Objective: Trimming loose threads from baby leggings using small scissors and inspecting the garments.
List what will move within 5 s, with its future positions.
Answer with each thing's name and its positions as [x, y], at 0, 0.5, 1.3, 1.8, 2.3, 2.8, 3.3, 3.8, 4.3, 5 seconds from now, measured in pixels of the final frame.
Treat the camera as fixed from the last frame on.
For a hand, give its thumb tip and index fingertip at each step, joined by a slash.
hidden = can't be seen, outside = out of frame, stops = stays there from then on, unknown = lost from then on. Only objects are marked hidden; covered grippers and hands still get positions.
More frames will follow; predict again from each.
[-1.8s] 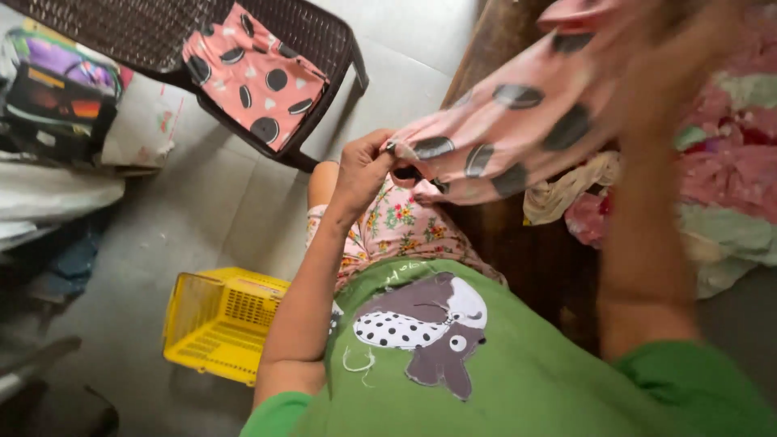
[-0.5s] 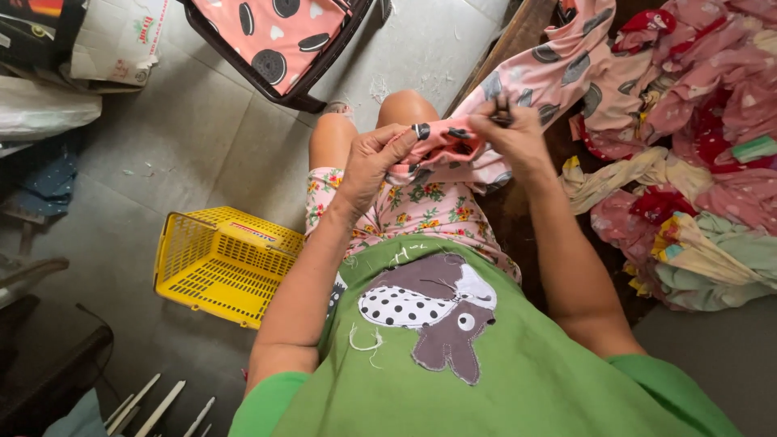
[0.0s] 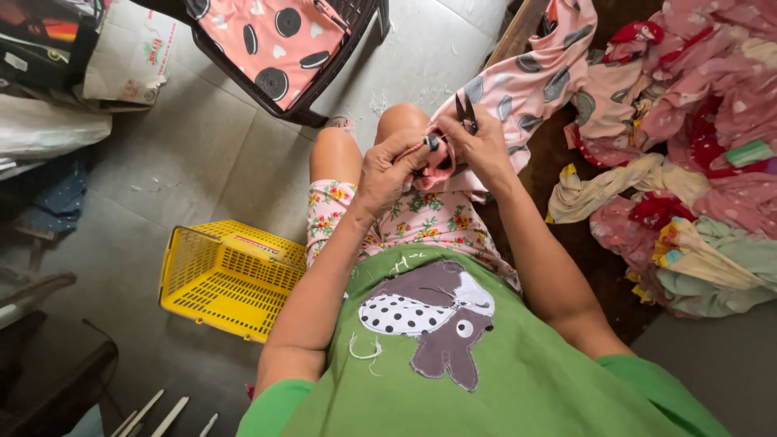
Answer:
pink cookie-print baby leggings: [516, 97] [519, 94] [533, 87] [529, 82] [536, 89] [538, 87] [533, 88] [524, 95] [526, 98] [557, 113]
small black thread snips: [466, 117] [453, 147] [485, 116] [495, 108] [493, 126] [491, 126] [460, 143] [483, 163] [559, 115] [640, 92]
left hand: [435, 143]/[438, 140] [431, 140]/[438, 134] [433, 146]/[442, 138] [430, 149]/[441, 150] [440, 143]/[450, 138] [448, 154]/[460, 149] [440, 143]/[449, 134] [434, 134]/[443, 128] [445, 138]/[471, 96] [483, 174]/[493, 167]
right hand: [441, 113]/[445, 113] [455, 157]/[453, 170] [476, 124]/[471, 129] [470, 119]/[470, 112] [455, 131]/[459, 122] [456, 132]/[461, 131] [459, 151]/[453, 161] [446, 165]/[455, 157] [525, 124]/[530, 136] [593, 105]/[588, 107]

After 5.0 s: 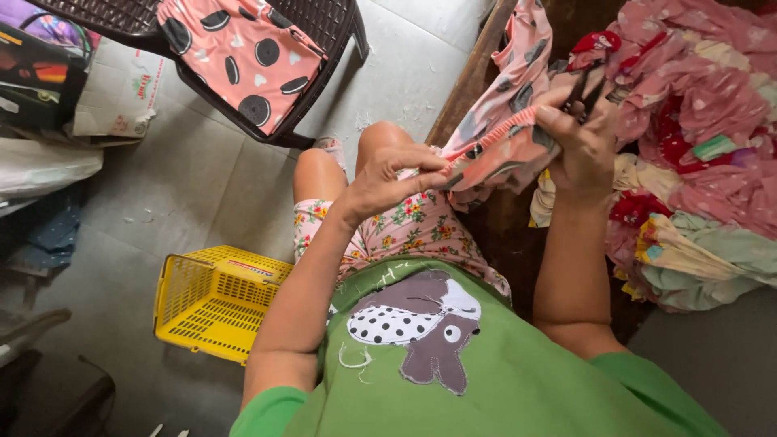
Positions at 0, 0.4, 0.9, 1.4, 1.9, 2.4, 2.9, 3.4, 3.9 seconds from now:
pink cookie-print baby leggings: [507, 121] [487, 124] [468, 130] [482, 101] [479, 95] [473, 119] [484, 115] [473, 103] [475, 104]
small black thread snips: [580, 97] [537, 78] [509, 73] [434, 104] [457, 130] [492, 123] [493, 151] [457, 132] [434, 141]
left hand: [445, 183]/[453, 175] [425, 183]/[435, 169] [421, 161]/[425, 152] [421, 149]/[422, 150] [416, 145]/[417, 143] [419, 146]/[423, 145] [436, 158]/[443, 160] [419, 141]/[421, 141] [417, 141]/[421, 140]
right hand: [540, 111]/[537, 114] [504, 79]/[503, 86] [474, 87]/[476, 88] [410, 116]/[415, 114] [410, 148]/[417, 119] [449, 138]/[453, 110] [440, 156]/[450, 149] [451, 137]/[431, 145] [436, 149]/[432, 166]

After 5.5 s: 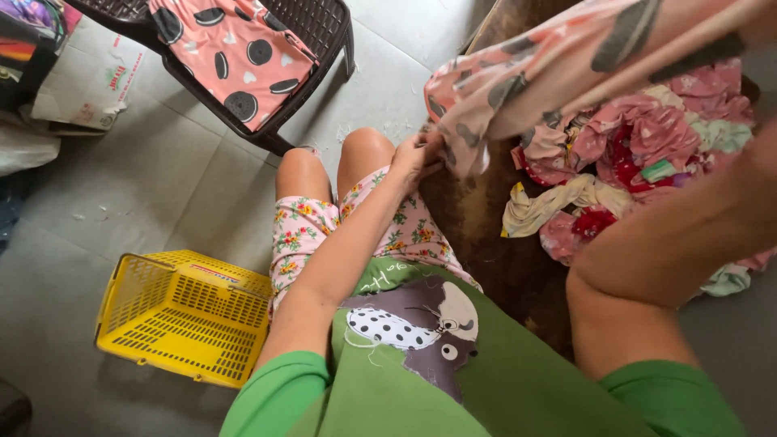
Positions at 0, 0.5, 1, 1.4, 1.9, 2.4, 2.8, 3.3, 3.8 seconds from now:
pink cookie-print baby leggings: [546, 79] [525, 134] [534, 126] [520, 144] [533, 122] [523, 124] stops
small black thread snips: hidden hidden [435, 102] [483, 89] [450, 107] [465, 82] [449, 105] [447, 94] [443, 118]
left hand: [440, 135]/[434, 136] [400, 111]/[399, 108] [415, 137]/[425, 126] [403, 117]/[418, 111] [424, 102]/[429, 96] [410, 127]/[412, 122] [411, 120]/[418, 118] [397, 116]/[400, 107] [407, 120]/[400, 95]

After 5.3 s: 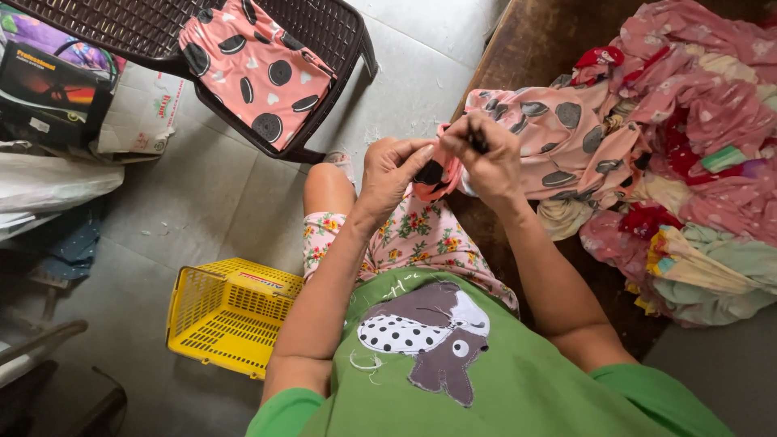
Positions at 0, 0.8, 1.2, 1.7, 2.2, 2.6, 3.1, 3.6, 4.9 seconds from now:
small black thread snips: [477, 137] [443, 144] [436, 141] [440, 142] [442, 145] [442, 144] [440, 143] [464, 146] [446, 144]
left hand: [428, 147]/[435, 144] [420, 137]/[428, 133] [417, 138]/[426, 132] [416, 139]/[424, 129] [421, 143]/[429, 134] [421, 144]/[429, 135] [424, 146]/[431, 139] [439, 144]/[441, 137] [426, 133]/[430, 127]
right hand: [434, 139]/[439, 136] [438, 153]/[438, 167] [438, 153]/[436, 168] [440, 153]/[437, 168] [438, 156]/[438, 171] [437, 154]/[436, 171] [441, 150]/[440, 172] [443, 141]/[452, 134] [440, 156]/[440, 167]

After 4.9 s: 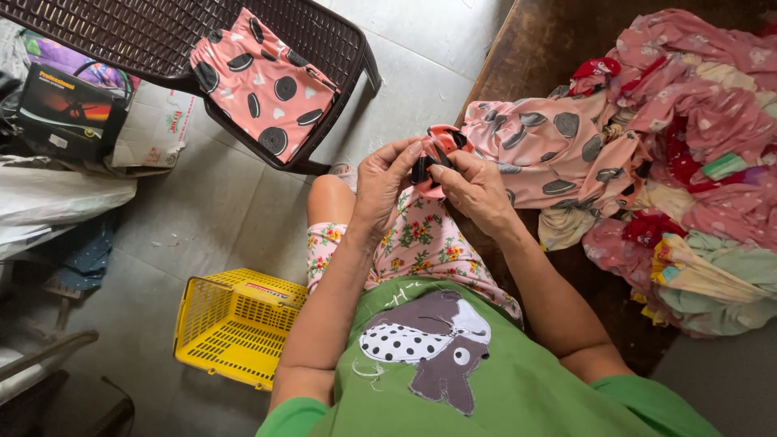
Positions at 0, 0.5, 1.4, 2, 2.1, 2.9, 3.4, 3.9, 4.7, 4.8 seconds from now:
small black thread snips: [442, 155] [442, 155] [440, 156] [452, 145] [468, 129] [444, 161] [448, 165] [466, 158] [460, 156] [466, 150]
left hand: [422, 145]/[426, 139] [422, 146]/[426, 141] [421, 152]/[425, 145] [423, 151]/[427, 145] [424, 150]/[428, 144] [427, 154]/[431, 147] [430, 160]/[435, 156] stops
right hand: [436, 166]/[436, 177] [435, 168]/[436, 179] [438, 164]/[438, 178] [450, 148]/[446, 168] [462, 141]/[457, 160] [442, 172]/[445, 180] [442, 176]/[446, 189] [441, 161]/[448, 149] [443, 155]/[449, 151] [444, 155]/[448, 150]

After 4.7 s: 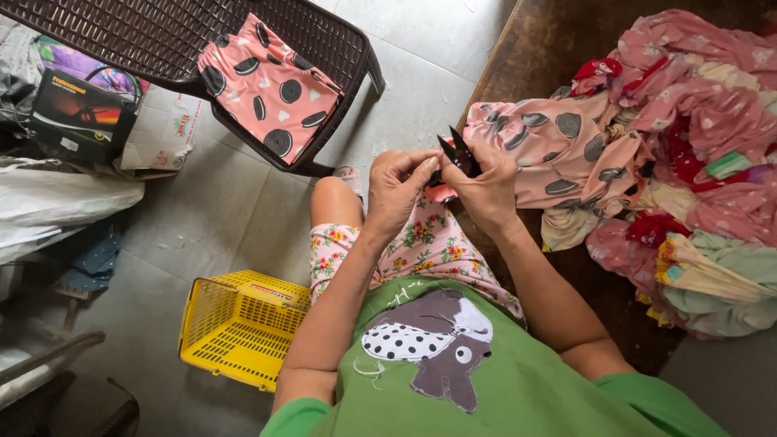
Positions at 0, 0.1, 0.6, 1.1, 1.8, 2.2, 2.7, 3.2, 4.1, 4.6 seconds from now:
pink cookie-print baby leggings: [543, 152] [543, 150] [541, 152] [545, 151] [559, 151] [500, 174] [506, 177] [518, 180] [500, 189] [524, 183]
small black thread snips: [460, 153] [466, 147] [455, 156] [447, 152] [522, 130] [506, 118] [544, 132] [580, 140] [553, 149] [478, 177]
left hand: [437, 159]/[438, 150] [434, 157]/[435, 148] [429, 150]/[432, 142] [435, 151]/[438, 142] [401, 137]/[407, 135] [447, 226]/[454, 227] [472, 155]/[444, 112] [407, 131]/[414, 115] [467, 165]/[466, 157] [468, 178]/[465, 161]
right hand: [444, 152]/[449, 148] [445, 153]/[449, 147] [443, 163]/[444, 168] [447, 161]/[441, 178] [501, 132]/[510, 126] [498, 125]/[511, 115] [512, 139]/[519, 129] [546, 142]/[552, 137] [532, 152]/[523, 141] [470, 187]/[468, 188]

